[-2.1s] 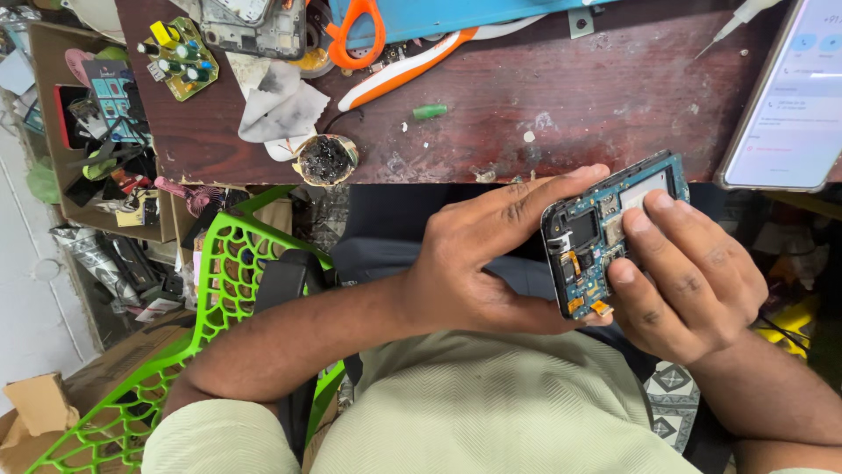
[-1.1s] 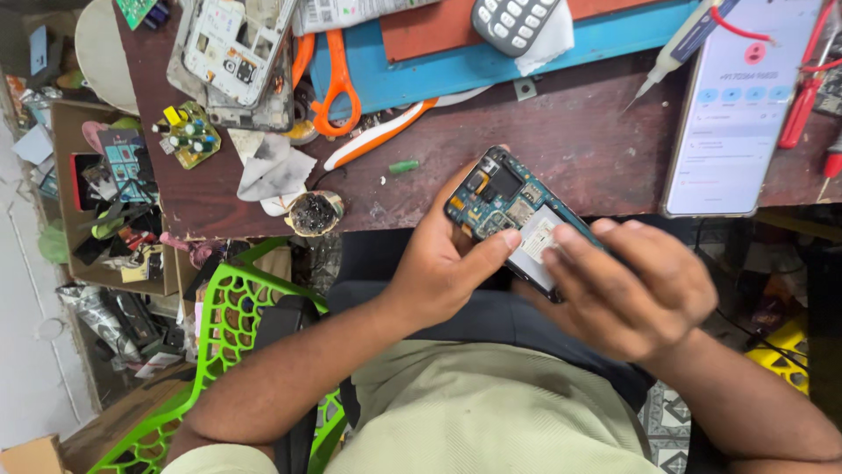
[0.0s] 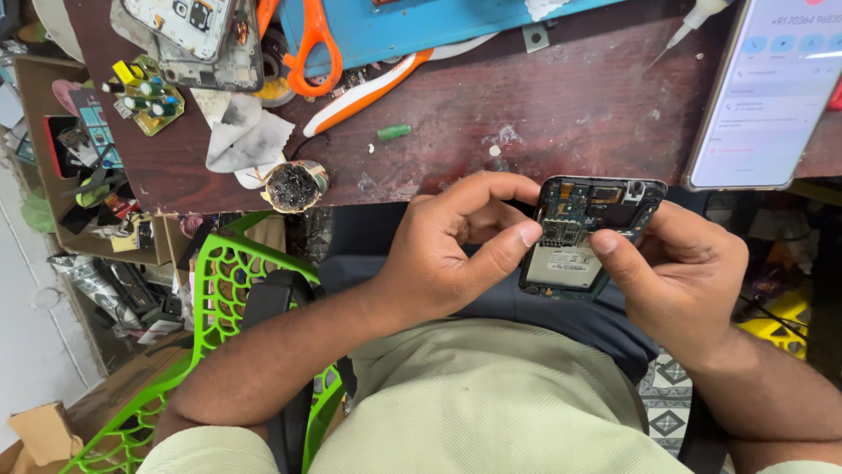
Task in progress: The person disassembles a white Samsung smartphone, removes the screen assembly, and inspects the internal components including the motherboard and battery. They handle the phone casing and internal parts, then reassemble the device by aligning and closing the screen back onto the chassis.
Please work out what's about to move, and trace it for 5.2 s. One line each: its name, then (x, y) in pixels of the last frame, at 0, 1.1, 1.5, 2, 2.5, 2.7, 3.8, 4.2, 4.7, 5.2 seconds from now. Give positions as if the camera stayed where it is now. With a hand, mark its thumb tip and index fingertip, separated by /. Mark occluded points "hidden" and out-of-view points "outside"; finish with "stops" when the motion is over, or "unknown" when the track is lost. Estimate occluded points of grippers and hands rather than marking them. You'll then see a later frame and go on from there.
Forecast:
opened smartphone with exposed blue motherboard: (585, 236) (580, 254) (586, 254) (538, 195) (517, 173) (518, 171) (485, 128) (482, 132) (486, 134) (499, 146)
left hand: (527, 237)/(536, 197) (533, 262)/(527, 238) (541, 266)/(536, 236) (494, 181)/(500, 161) (468, 154)/(476, 143) (467, 154)/(475, 145) (466, 151)/(464, 99) (460, 149)/(461, 98) (465, 151)/(466, 103) (480, 166)/(483, 125)
right hand: (602, 237)/(602, 213) (587, 265)/(596, 244) (598, 261)/(598, 240) (598, 235)/(567, 194) (577, 234)/(552, 190) (578, 230)/(553, 188) (710, 171)/(759, 174) (698, 180)/(761, 177) (718, 168)/(786, 178) outside

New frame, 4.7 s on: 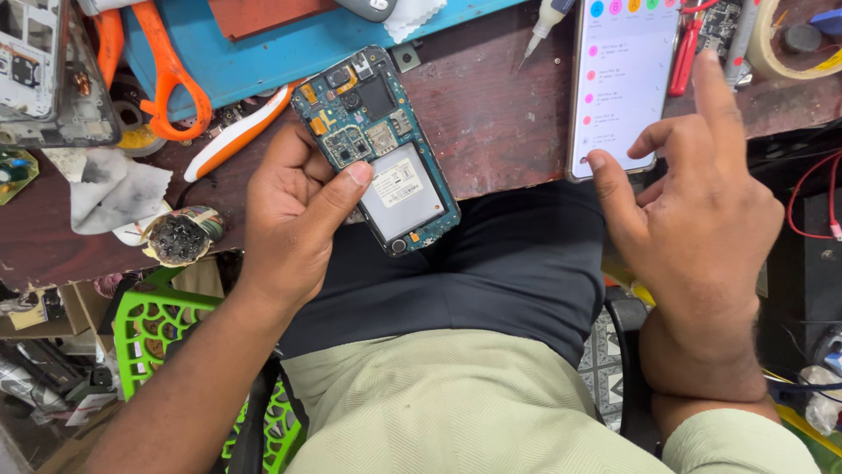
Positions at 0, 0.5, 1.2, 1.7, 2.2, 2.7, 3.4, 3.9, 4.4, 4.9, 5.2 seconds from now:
opened smartphone with exposed blue motherboard: (380, 151) (395, 162) (397, 161) (397, 161) (397, 161) (399, 157) (415, 150) (431, 150) stops
left hand: (361, 170)/(355, 123) (380, 183)/(377, 142) (384, 182)/(379, 144) (385, 182)/(380, 143) (384, 182)/(378, 144) (385, 180)/(380, 142) (392, 173)/(391, 140) (411, 176)/(402, 148) (412, 179)/(402, 151) stops
right hand: (596, 156)/(650, 158) (722, 147)/(708, 122) (732, 110)/(725, 115) (697, 111)/(703, 122) (690, 125)/(704, 131) (716, 128)/(715, 117) (463, 240)/(442, 210) (462, 235)/(452, 230) (461, 240)/(448, 223) (461, 239)/(449, 198) (463, 237)/(454, 185)

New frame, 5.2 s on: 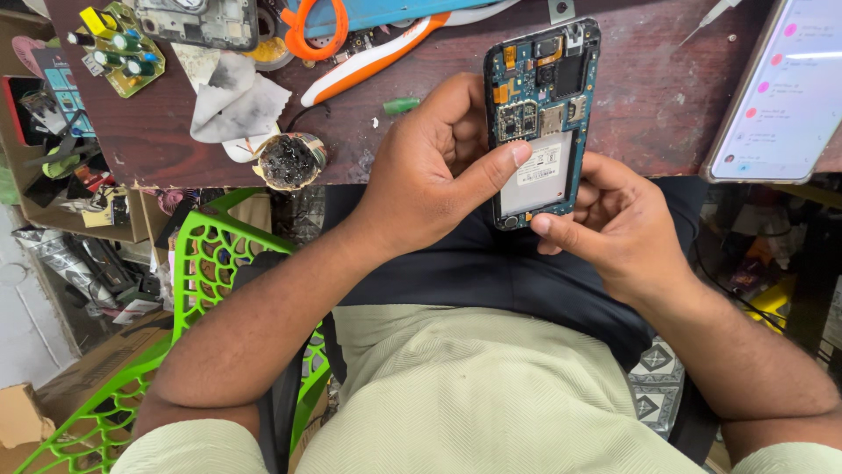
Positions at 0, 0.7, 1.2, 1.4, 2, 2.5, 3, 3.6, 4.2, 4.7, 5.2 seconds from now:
opened smartphone with exposed blue motherboard: (539, 126) (543, 129) (546, 128) (546, 127) (529, 138) (453, 123) (464, 128) (468, 130) (467, 132) stops
left hand: (520, 151)/(515, 122) (521, 155)/(517, 119) (521, 150)/(516, 124) (520, 148)/(514, 122) (496, 148)/(497, 118) (413, 130)/(441, 76) (423, 135)/(450, 82) (427, 138)/(452, 82) (426, 139)/(450, 78) (429, 142)/(456, 89) (429, 142)/(453, 86)
right hand: (544, 222)/(543, 166) (547, 228)/(545, 169) (546, 239)/(554, 159) (546, 242)/(554, 157) (528, 265)/(526, 188) (511, 329)/(484, 281) (536, 220)/(597, 109) (547, 217)/(587, 113) (501, 222)/(508, 145) (508, 220)/(517, 126) (501, 219)/(533, 119)

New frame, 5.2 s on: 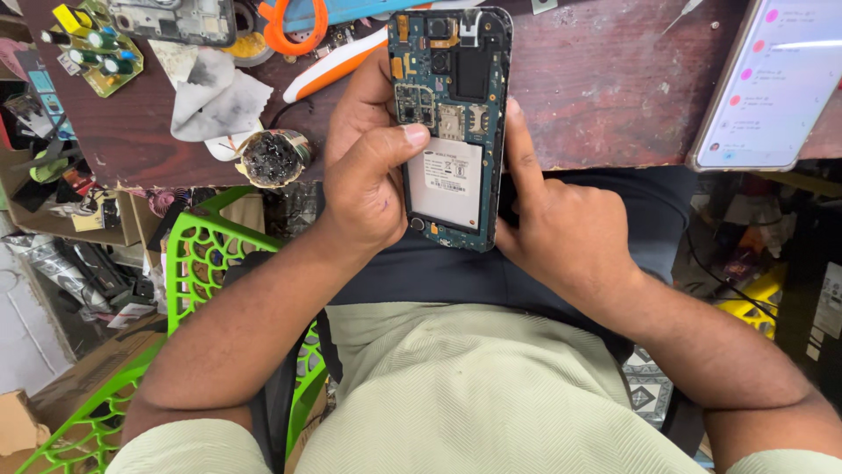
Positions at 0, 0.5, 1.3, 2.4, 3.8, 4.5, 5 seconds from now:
opened smartphone with exposed blue motherboard: (449, 129) (451, 130) (449, 127) (455, 127) (441, 131) (513, 130) (521, 126)
left hand: (412, 134)/(436, 76) (409, 134)/(436, 73) (411, 131)/(434, 76) (416, 134)/(439, 76) (404, 135)/(426, 79) (493, 152)/(488, 110) (501, 146)/(493, 104)
right hand: (489, 211)/(518, 108) (498, 211)/(496, 125) (503, 214)/(494, 142) (513, 214)/(597, 69) (573, 227)/(614, 239) (559, 203)/(604, 142) (591, 198)/(622, 131)

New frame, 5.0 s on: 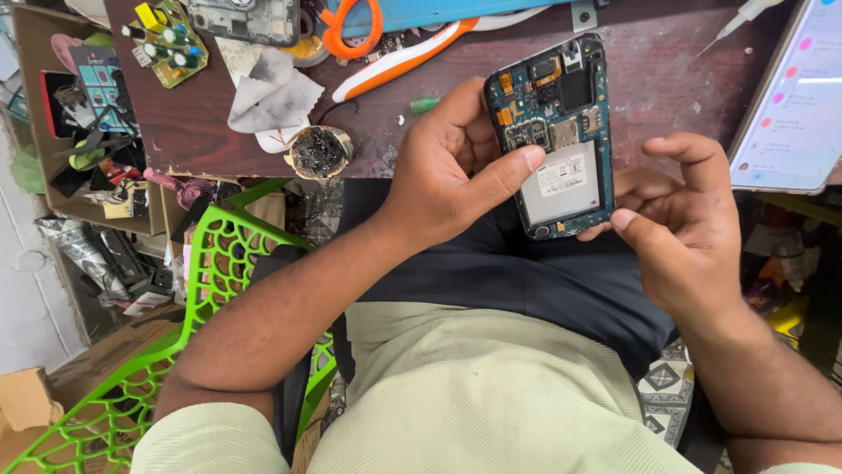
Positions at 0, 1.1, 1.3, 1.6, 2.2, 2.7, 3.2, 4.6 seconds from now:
opened smartphone with exposed blue motherboard: (553, 141) (551, 132) (556, 145) (585, 133) (560, 150) (557, 152) (565, 146) (551, 137)
left hand: (534, 159)/(528, 118) (531, 155)/(525, 118) (521, 162)/(524, 132) (519, 132)/(521, 125) (505, 167)/(470, 200) (504, 168)/(460, 197) (509, 164)/(467, 179) (524, 200)/(520, 91)
right hand: (617, 215)/(652, 151) (577, 226)/(638, 120) (584, 224)/(642, 119) (632, 198)/(714, 108) (610, 191)/(665, 114) (603, 187)/(603, 157) (631, 185)/(611, 152) (587, 195)/(623, 139)

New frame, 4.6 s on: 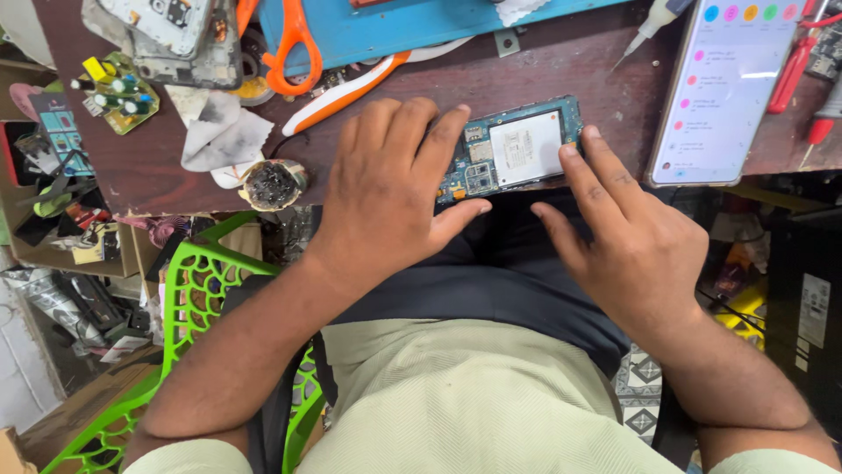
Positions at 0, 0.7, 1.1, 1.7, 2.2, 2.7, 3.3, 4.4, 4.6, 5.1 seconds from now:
left hand: (482, 213)/(464, 112) (482, 208)/(491, 129) (479, 204)/(496, 137) (477, 203)/(486, 135) (475, 204)/(485, 135) (477, 197)/(489, 119) (445, 175)/(455, 149) (476, 168)/(444, 152) (478, 182)/(439, 161) (413, 143)/(441, 119)
right hand: (541, 202)/(565, 148) (832, 145)/outside (809, 119)/outside (765, 135)/outside (763, 159)/(785, 141) (533, 394)/(472, 334) (537, 329)/(511, 301) (520, 289)/(499, 267) stops

